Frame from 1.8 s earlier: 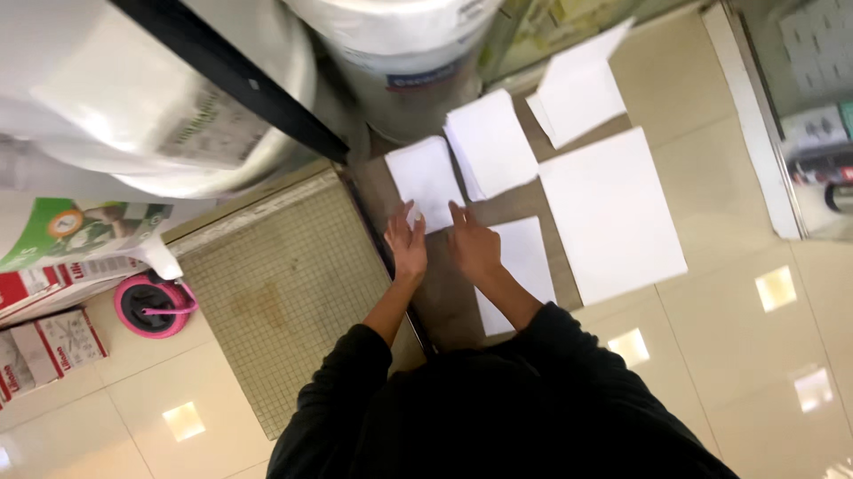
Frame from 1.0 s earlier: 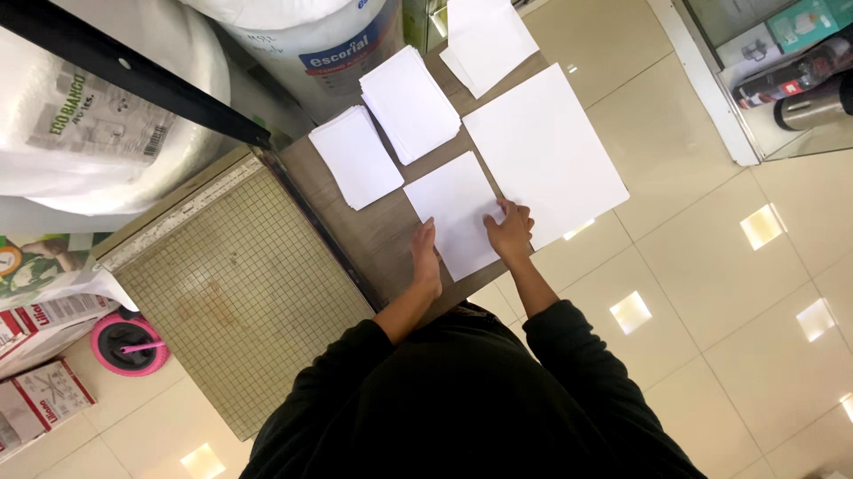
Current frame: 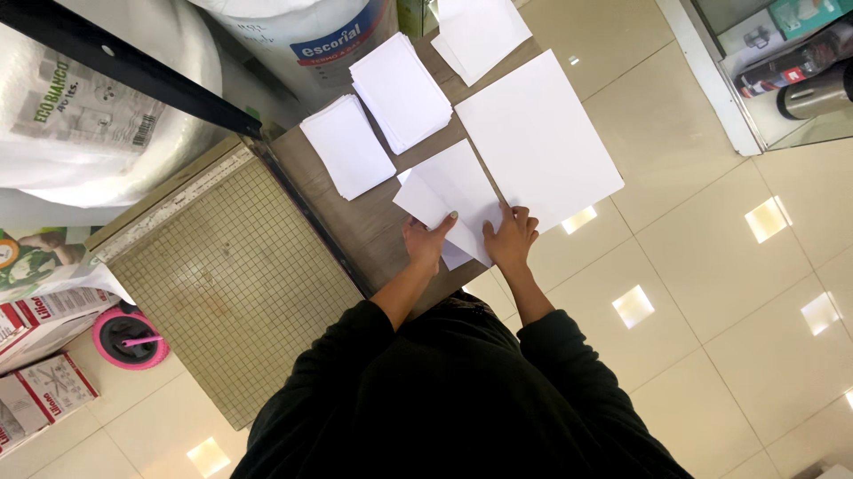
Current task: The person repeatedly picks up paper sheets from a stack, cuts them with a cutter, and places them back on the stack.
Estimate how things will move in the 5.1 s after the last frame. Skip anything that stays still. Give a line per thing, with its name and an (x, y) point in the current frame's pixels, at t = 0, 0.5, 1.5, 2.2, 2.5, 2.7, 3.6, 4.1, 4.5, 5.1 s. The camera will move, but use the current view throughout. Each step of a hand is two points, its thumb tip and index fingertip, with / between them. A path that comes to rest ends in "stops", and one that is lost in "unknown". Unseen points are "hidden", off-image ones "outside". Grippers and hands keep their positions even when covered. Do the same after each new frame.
white paper sheets: (449, 200) (440, 203) (349, 238) (232, 280) (235, 290) (248, 291) (243, 242) (259, 198) (270, 192) (271, 193)
left hand: (461, 214)/(429, 215) (470, 210)/(430, 215) (301, 228)/(299, 218) (151, 298)/(211, 287) (153, 302)/(212, 288) (181, 297)/(226, 287) (215, 273)/(203, 261) (224, 233)/(208, 219) (245, 242)/(221, 212) (249, 243)/(224, 212)
right hand: (486, 226)/(501, 205) (470, 239)/(471, 234) (408, 217)/(400, 183) (293, 220)/(295, 240) (295, 224)/(292, 244) (296, 244)/(291, 250) (313, 213)/(315, 196) (329, 176)/(321, 154) (340, 172)/(331, 149) (339, 171)/(330, 149)

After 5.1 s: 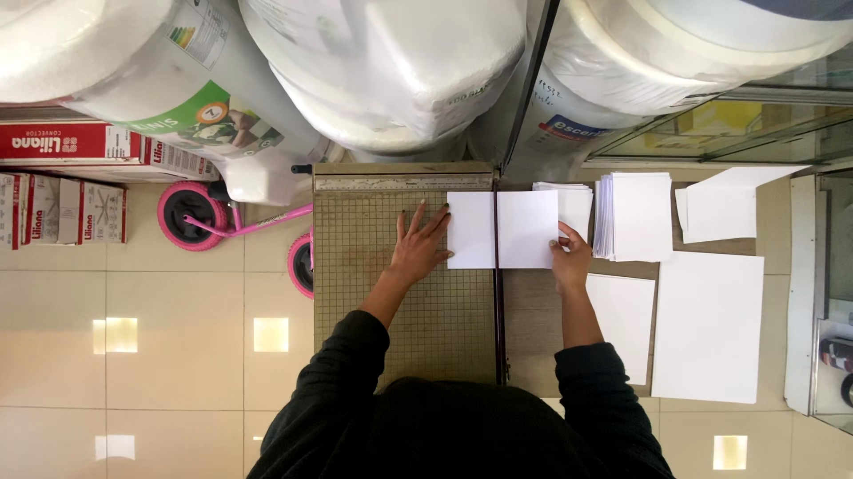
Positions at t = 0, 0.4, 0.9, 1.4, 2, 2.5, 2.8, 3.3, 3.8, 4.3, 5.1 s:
white paper sheets: (503, 230) (502, 230) (503, 229) (502, 229) (495, 238) (492, 242) (489, 245) (492, 241) (487, 239) (496, 234) (526, 233)
black paper cutter blade arm: (541, 47) (541, 47) (541, 47) outside (533, 323) (508, 344) (504, 324) (531, 369) (531, 108) (506, 72) (506, 72)
left hand: (451, 254)/(449, 216) (451, 253)/(449, 216) (453, 253)/(451, 215) (447, 255)/(445, 213) (445, 265)/(443, 228) (451, 272)/(443, 231) (453, 272)/(447, 233) (455, 270)/(451, 232) (449, 263)/(446, 227) (459, 260)/(458, 222) (555, 278)/(527, 241)
right hand: (554, 243)/(559, 221) (553, 242)/(558, 220) (559, 213)/(568, 195) outside (543, 406)/(563, 423) outside (509, 459)/(521, 447) (524, 463)/(557, 474) (518, 49)/outside (515, 225)/(524, 216) (542, 247)/(555, 245)

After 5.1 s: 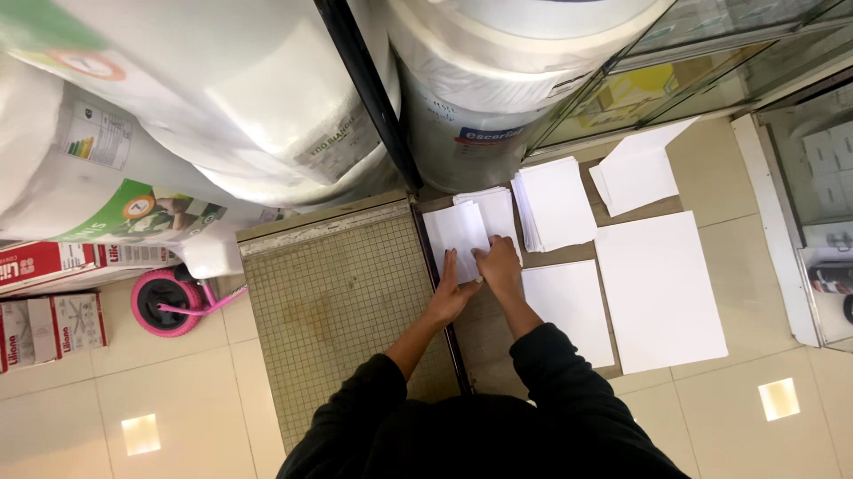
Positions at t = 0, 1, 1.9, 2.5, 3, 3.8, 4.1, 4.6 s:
white paper sheets: (457, 239) (483, 227) stops
white paper sheets: (568, 310) (568, 310) (548, 309) (542, 318) (543, 320) (539, 322) stops
left hand: (483, 277)/(454, 248) (480, 229)/(463, 222) (546, 344)/(525, 317) (542, 361)/(526, 333) (547, 367)/(533, 337) (565, 366)/(547, 351) (560, 362)/(543, 346) (560, 358)/(540, 342)
right hand: (473, 250)/(486, 244) (500, 271)/(504, 229) (570, 347)/(604, 334) (575, 359)/(590, 348) (571, 361)/(598, 351) (557, 377)/(571, 356) (562, 376)/(574, 351) (563, 376)/(574, 349)

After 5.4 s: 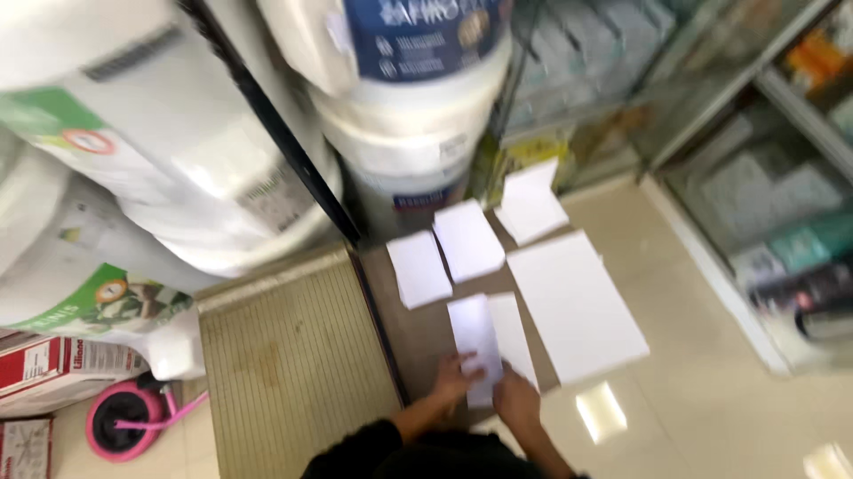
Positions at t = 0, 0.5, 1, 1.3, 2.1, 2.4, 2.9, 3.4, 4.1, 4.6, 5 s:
white paper sheets: (476, 343) (424, 330) (332, 336) (296, 357) (291, 350) (309, 325) (350, 293) (363, 277) (364, 278) (360, 278) (348, 272)
left hand: (487, 365)/(477, 350) (397, 330)/(388, 314) (283, 368)/(276, 359) (224, 387)/(215, 357) (247, 371)/(241, 352) (264, 349)/(259, 333) (305, 311)/(301, 300) (327, 313)/(318, 281) (326, 314)/(317, 281) (324, 314)/(315, 282) (316, 310)/(306, 276)
right hand: (499, 384)/(501, 359) (465, 346)/(457, 334) (373, 348)/(379, 326) (340, 354)/(347, 336) (363, 363)/(373, 341) (383, 333)/(389, 317) (391, 288)/(395, 273) (410, 273)/(409, 256) (411, 274)/(410, 256) (403, 257)/(406, 244) (275, 113)/(285, 90)

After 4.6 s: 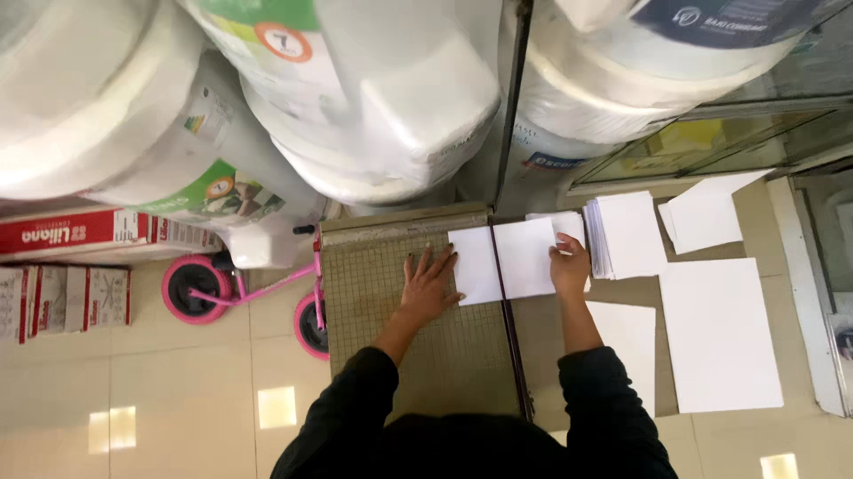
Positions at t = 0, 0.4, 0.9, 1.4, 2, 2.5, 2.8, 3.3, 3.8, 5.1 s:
white paper sheets: (503, 261) (507, 262) (503, 269) (500, 278) (493, 283) (493, 282) (483, 277) (497, 273) (517, 263) (560, 250)
black paper cutter blade arm: (514, 87) (514, 87) (532, 114) (555, 413) (509, 346) (549, 413) (548, 306) (490, 115) stops
left hand: (462, 294)/(456, 255) (464, 295)/(455, 251) (461, 298)/(452, 255) (463, 303)/(455, 261) (458, 311)/(448, 269) (462, 308)/(452, 266) (458, 304)/(451, 264) (461, 304)/(454, 263) (500, 303)/(492, 259) (567, 262)/(541, 227)
right hand: (552, 248)/(558, 232) (536, 72)/(551, 36) outside outside outside outside (542, 305)/(594, 320) (534, 153)/(549, 130) (536, 276)/(542, 267) (558, 298)/(568, 254)

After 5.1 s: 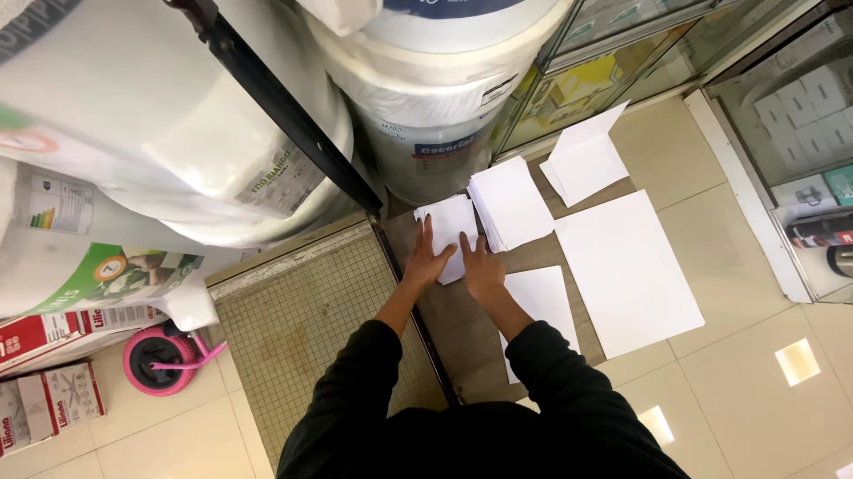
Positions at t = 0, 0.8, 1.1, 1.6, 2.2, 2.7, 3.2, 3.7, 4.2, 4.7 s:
white paper sheets: (449, 233) (458, 251) stops
white paper sheets: (542, 306) (525, 322) stops
left hand: (456, 243)/(429, 215) (518, 356)/(519, 336) (534, 360)/(527, 341) (549, 343)/(529, 342) (549, 344)/(531, 341) (553, 348)/(535, 344) (550, 348)/(532, 344) stops
right hand: (466, 278)/(463, 233) (551, 346)/(572, 338) (566, 348)/(583, 340) (555, 358)/(557, 350) (555, 357)/(555, 335) (556, 361)/(559, 336) (561, 358)/(560, 336) (562, 361)/(567, 335) (551, 357)/(543, 349) (556, 353)/(546, 346)

